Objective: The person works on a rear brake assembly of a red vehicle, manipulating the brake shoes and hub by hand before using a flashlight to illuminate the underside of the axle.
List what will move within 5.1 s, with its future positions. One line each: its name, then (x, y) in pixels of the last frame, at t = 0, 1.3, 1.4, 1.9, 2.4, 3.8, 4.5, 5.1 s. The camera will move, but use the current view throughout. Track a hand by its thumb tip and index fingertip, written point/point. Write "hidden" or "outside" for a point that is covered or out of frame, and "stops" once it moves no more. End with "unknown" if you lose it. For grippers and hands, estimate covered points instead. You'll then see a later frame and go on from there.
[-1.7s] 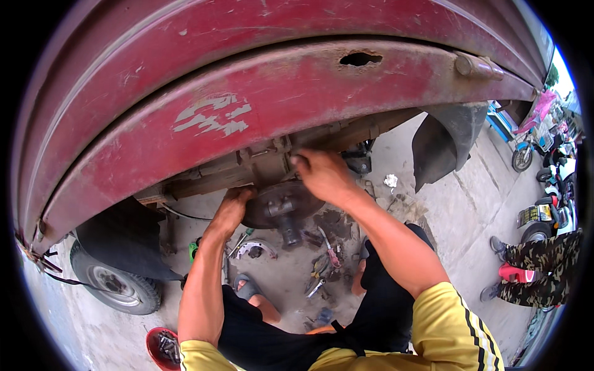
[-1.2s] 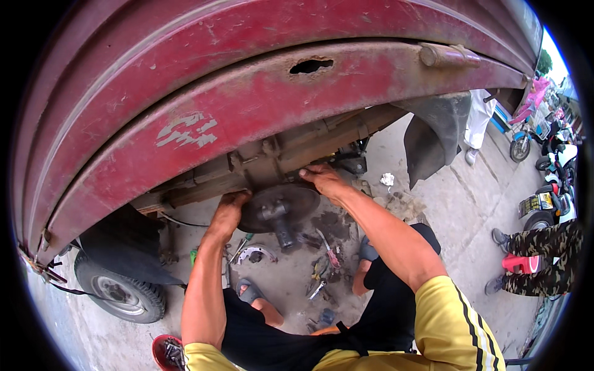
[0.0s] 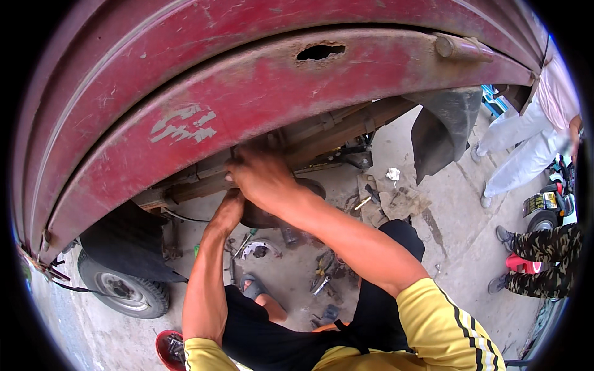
right hand: (239, 177)/(238, 168) (226, 188)/(219, 175) (231, 178)/(229, 166) (306, 168)/(308, 163) (305, 168)/(303, 168) (237, 182)/(231, 171) (306, 168)/(305, 173) (304, 154)/(303, 154)

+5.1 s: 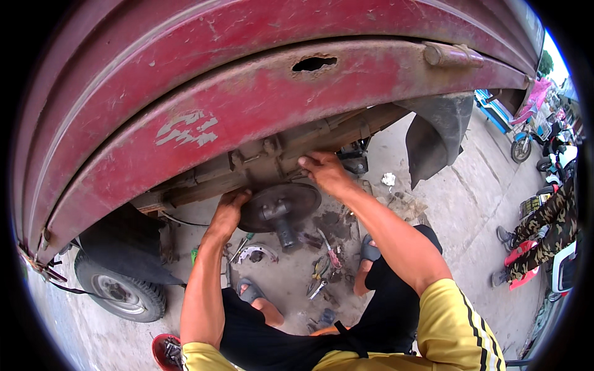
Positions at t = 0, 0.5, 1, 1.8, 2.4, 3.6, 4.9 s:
metal wrench: (289, 176) hidden hidden (287, 181) (286, 182) hidden (269, 177)
left hand: (247, 193)/(250, 195) (245, 194)/(251, 195) (247, 196)/(252, 195) (250, 189)/(253, 191) (249, 189)/(254, 192) (258, 198)/(261, 196) (255, 194)/(255, 188)
right hand: (300, 159)/(299, 159) (245, 182)/(241, 167) (259, 171)/(261, 163) (296, 176)/(293, 173) (295, 179)/(292, 177) (277, 213)/(286, 224) (271, 146)/(278, 147)

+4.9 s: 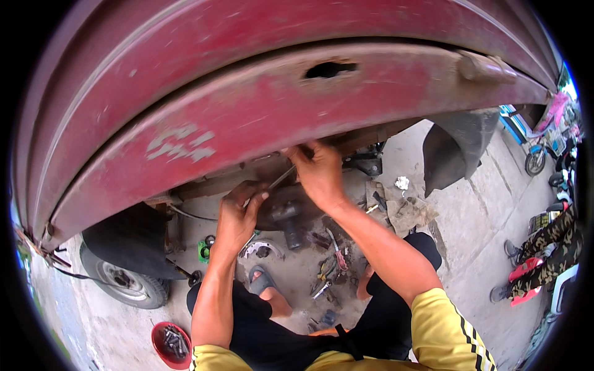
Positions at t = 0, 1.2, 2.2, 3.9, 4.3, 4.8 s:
metal wrench: (281, 178) (260, 187) (305, 177) hidden hidden hidden
left hand: (266, 195)/(266, 188) (260, 194)/(268, 191) (261, 192)/(266, 195) (263, 196)/(260, 184) stops
right hand: (285, 147)/(293, 148) (262, 176)/(262, 161) (318, 173)/(319, 174) (240, 190)/(237, 181) (238, 183)/(235, 172) (233, 190)/(230, 179)

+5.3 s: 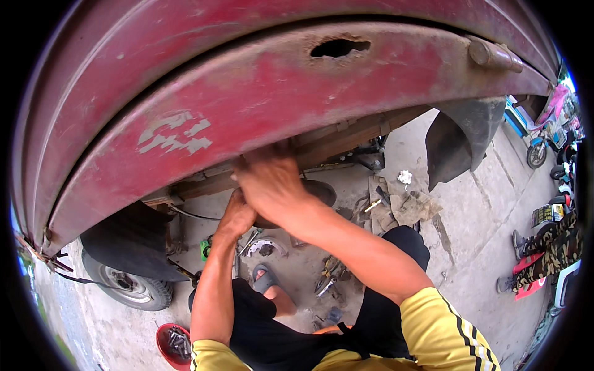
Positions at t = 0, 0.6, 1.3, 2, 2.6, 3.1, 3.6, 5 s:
metal wrench: hidden hidden (303, 175) (286, 178) (285, 179) (306, 171) hidden (293, 175)
right hand: (245, 176)/(243, 165) (249, 178)/(251, 166) (315, 173)/(311, 178) (291, 163)/(291, 156) (293, 162)/(297, 152) (327, 160)/(323, 163) (266, 168)/(266, 156) (303, 159)/(304, 153)

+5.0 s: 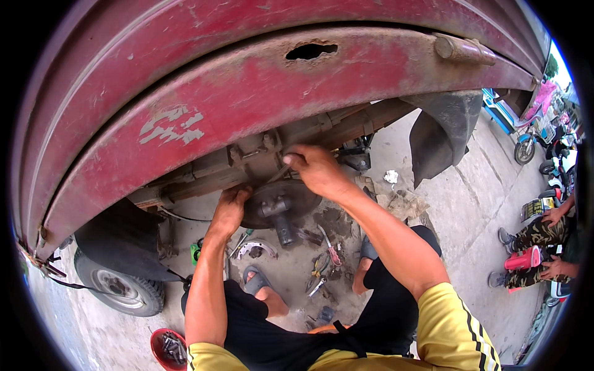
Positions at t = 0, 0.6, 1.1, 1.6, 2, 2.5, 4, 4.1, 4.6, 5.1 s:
metal wrench: (278, 174) hidden hidden hidden (273, 180) (290, 174) (285, 177) (295, 174) (284, 175) hidden
left hand: (247, 191)/(252, 192) (245, 187)/(251, 188) (246, 182)/(251, 183) (250, 179)/(254, 180) (243, 191)/(245, 187) (246, 190)/(250, 187) (244, 191)/(250, 189) (247, 190)/(253, 188) (246, 190)/(251, 188) (241, 193)/(249, 191)
right hand: (288, 158)/(289, 153) (243, 175)/(235, 164) (239, 178)/(236, 165) (237, 174)/(242, 167) (280, 160)/(282, 157) (305, 165)/(303, 166) (300, 162)/(299, 165) (304, 176)/(301, 178) (294, 155)/(296, 153) (244, 163)/(246, 155)

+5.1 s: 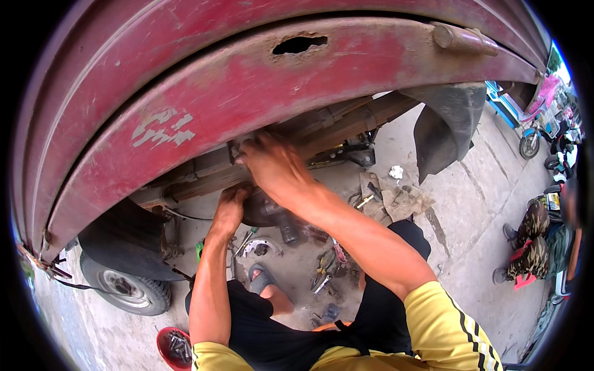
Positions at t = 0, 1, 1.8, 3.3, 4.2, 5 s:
metal wrench: hidden hidden (287, 172) hidden hidden (260, 166)
left hand: (245, 191)/(253, 189) (249, 181)/(249, 178) (249, 183)/(250, 181) (261, 193)/(265, 192) (261, 182)/(260, 184) (250, 182)/(249, 175)
right hand: (247, 161)/(249, 153) (234, 175)/(234, 166) (300, 166)/(295, 164) (274, 206)/(282, 214) (288, 205)/(291, 212) (265, 145)/(275, 141)

